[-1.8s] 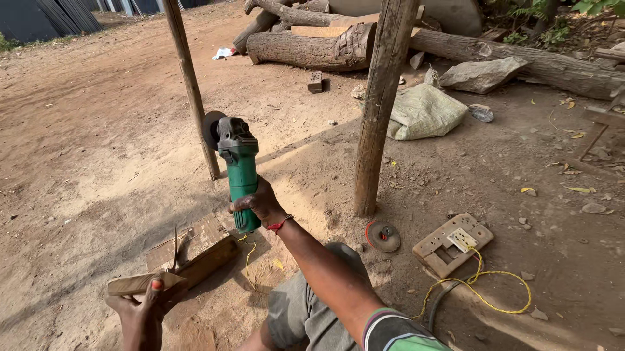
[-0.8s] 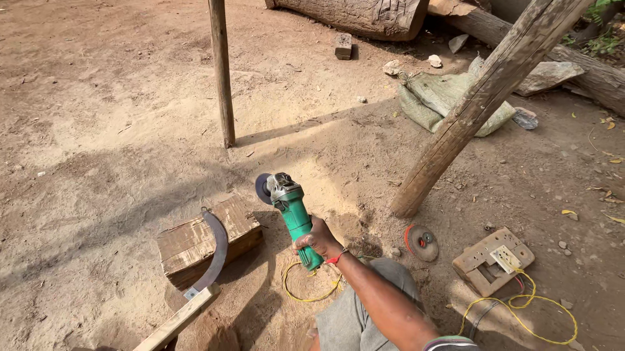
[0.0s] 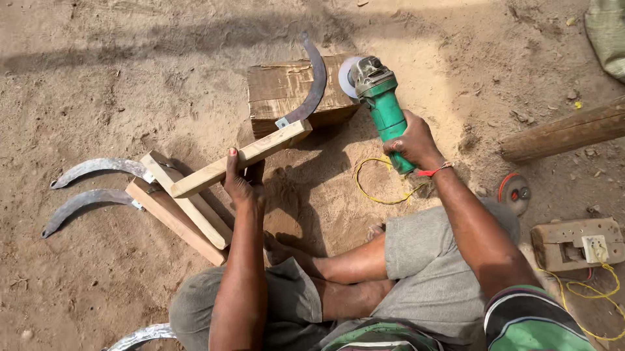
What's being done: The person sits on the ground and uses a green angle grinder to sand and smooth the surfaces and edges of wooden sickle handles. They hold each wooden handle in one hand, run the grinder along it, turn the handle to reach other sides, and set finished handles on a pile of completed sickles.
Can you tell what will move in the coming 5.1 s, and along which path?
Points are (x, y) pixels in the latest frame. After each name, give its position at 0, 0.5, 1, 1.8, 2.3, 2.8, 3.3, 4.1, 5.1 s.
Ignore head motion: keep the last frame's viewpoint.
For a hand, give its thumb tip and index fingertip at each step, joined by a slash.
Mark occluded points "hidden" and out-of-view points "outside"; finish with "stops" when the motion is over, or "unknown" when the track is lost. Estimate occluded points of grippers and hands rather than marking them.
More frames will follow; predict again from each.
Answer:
green angle grinder: (382, 107) (330, 109) (327, 112) (356, 107) (338, 105) (340, 95) (352, 101) (331, 123) (332, 119)
sickle with pale wooden handle: (246, 156) (247, 151) (245, 152) (246, 151) (246, 150) (244, 149) (237, 155) (216, 160) (202, 167)
left hand: (230, 152)/(235, 150) (239, 144)/(240, 143) (241, 143)/(242, 142) (239, 142)/(242, 142) (239, 141)/(242, 141) (238, 141)/(239, 141) (232, 143)/(233, 141) (220, 146)/(225, 145) (216, 150)/(220, 154)
right hand: (385, 147)/(387, 128) (344, 148)/(347, 110) (349, 149)/(350, 114) (370, 151)/(376, 119) (351, 146)/(358, 114) (360, 132)/(365, 102) (362, 145)/(373, 121) (349, 163)/(356, 135) (351, 160)/(357, 133)

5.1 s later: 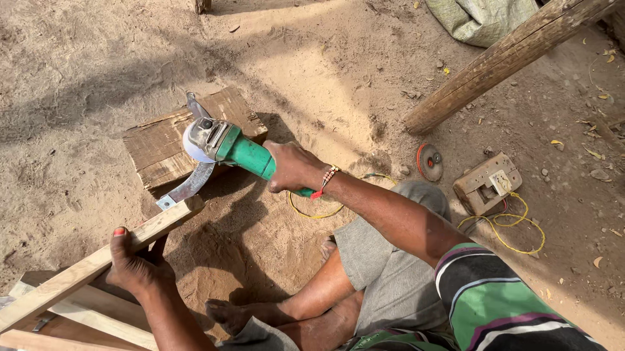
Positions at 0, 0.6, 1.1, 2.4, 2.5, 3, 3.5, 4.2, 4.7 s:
green angle grinder: (241, 152) (250, 130) (248, 149) (230, 106) (232, 121) (251, 128) (261, 166) (258, 168) (242, 187)
sickle with pale wooden handle: (105, 258) (94, 259) (88, 259) (98, 261) (98, 260) (96, 259) (102, 254) (96, 247) (85, 244)
left hand: (117, 232)/(125, 233) (112, 235)/(119, 234) (108, 232)/(111, 234) (110, 237)/(118, 237) (110, 237)/(120, 236) (112, 232)/(118, 232) (121, 223)/(131, 221) (145, 214)/(86, 253) (133, 217)/(122, 220)
right hand: (276, 185)/(272, 156) (278, 163)/(272, 134) (279, 181)/(270, 150) (261, 140)/(255, 109) (264, 146)/(254, 110) (277, 161)/(273, 131) (289, 190)/(286, 161) (276, 202)/(274, 173) (267, 220)/(265, 190)

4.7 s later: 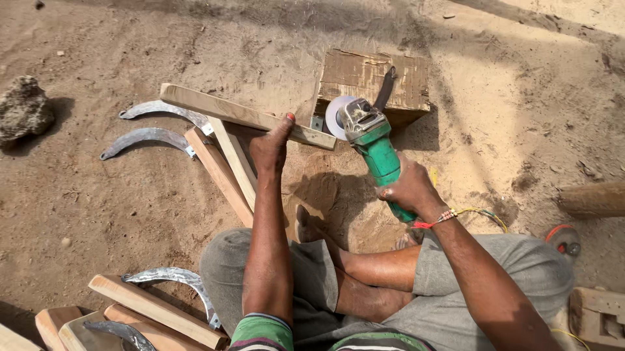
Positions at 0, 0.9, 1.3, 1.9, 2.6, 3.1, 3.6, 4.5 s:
green angle grinder: (376, 151) (382, 153) (418, 85) (411, 118) (407, 153) (400, 159) (414, 127) (435, 95)
sickle with pale wooden handle: (254, 118) (245, 130) (245, 136) (246, 135) (245, 125) (253, 125) (243, 125) (243, 121)
left hand: (293, 120)/(280, 119) (267, 127)/(222, 122) (259, 129)/(226, 123) (263, 128)/(234, 127) (305, 131)/(232, 124) (309, 129)/(232, 120) (302, 132)/(233, 112) (319, 133)/(272, 108)
right hand: (377, 189)/(391, 166) (392, 192)/(405, 166) (419, 133)/(439, 103) (428, 158)/(441, 130) (401, 192)/(412, 170) (390, 199)/(399, 181) (412, 171)/(429, 148) (437, 140)/(453, 117)

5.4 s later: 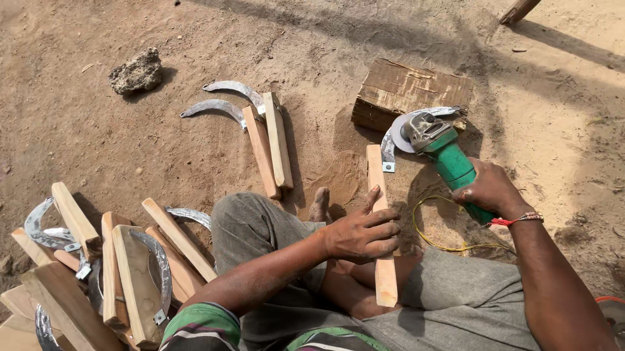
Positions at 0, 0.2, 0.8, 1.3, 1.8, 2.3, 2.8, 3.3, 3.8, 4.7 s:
green angle grinder: (448, 161) (450, 160) (459, 140) (467, 139) (493, 143) (452, 123) (418, 158) (393, 168) (447, 121) (437, 161)
sickle with pale wooden handle: (382, 219) (385, 219) (390, 212) (396, 217) (375, 210) (273, 108) (274, 114) (273, 114) (272, 105) (364, 228)
left hand: (387, 247)/(393, 240) (394, 242)/(399, 236) (408, 242)/(412, 232) (407, 244)/(417, 233) (379, 215)/(378, 201) (271, 104)/(249, 90) (271, 106)/(258, 93) (270, 106)/(256, 92) (273, 101)/(260, 83) (376, 255)/(378, 245)
right hand: (455, 198)/(459, 174) (454, 194)/(463, 169) (450, 181)/(469, 164) (451, 176)/(474, 161) (474, 177)/(489, 168) (441, 163)/(459, 143) (407, 192)/(425, 174) (391, 206)/(407, 187) (448, 163)/(468, 143) (437, 200)/(448, 179)

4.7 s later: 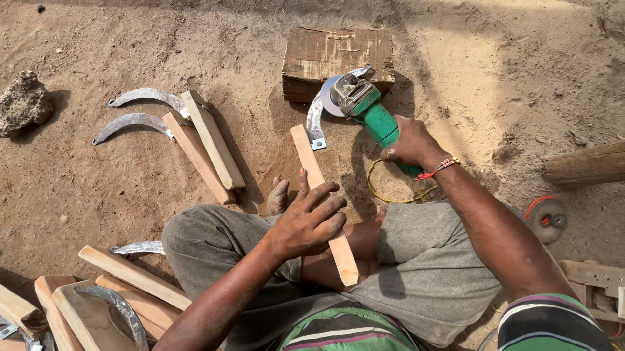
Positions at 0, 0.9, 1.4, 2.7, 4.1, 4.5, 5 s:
green angle grinder: (376, 117) (377, 67) (364, 116) (366, 109) (387, 125) (424, 78) (500, 66)
sickle with pale wooden handle: (323, 203) (210, 117) (229, 118) (217, 110) (329, 187) (341, 187) (309, 19)
left hand: (342, 225)/(341, 216) (187, 100)/(187, 98) (210, 104)/(204, 107) (239, 102)/(203, 96) (339, 208)/(343, 199) (355, 200)/(354, 183) (360, 26)/outside
right hand: (386, 154)/(391, 131) (387, 108)/(398, 81) (374, 150)/(385, 125) (361, 149)/(371, 132) (403, 160)/(406, 136) (417, 117)/(432, 103) (476, 98)/(478, 93)

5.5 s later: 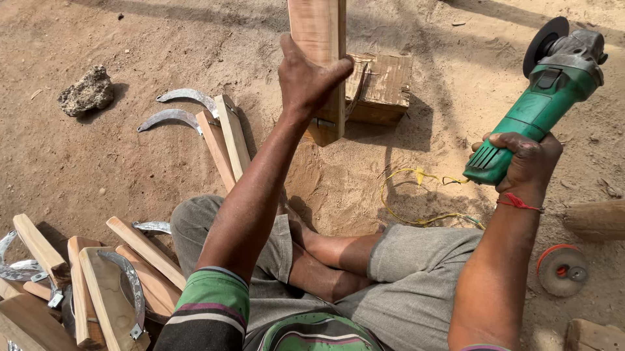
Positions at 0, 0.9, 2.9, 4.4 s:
green angle grinder: (532, 109) (534, 109) (481, 160) (496, 159)
sickle with pale wooden handle: (320, 59) (345, 42) (52, 289) (52, 289)
sickle with pinkish wooden handle: (216, 151) (216, 151) (216, 151) (338, 98)
left hand: (351, 53)/(302, 36) (364, 32)/outside (146, 162)/(123, 162) (341, 181)/(304, 131)
right hand: (500, 137)/(507, 127) (497, 141)/(507, 129) (282, 235)/(283, 236) (388, 185)/(387, 186)

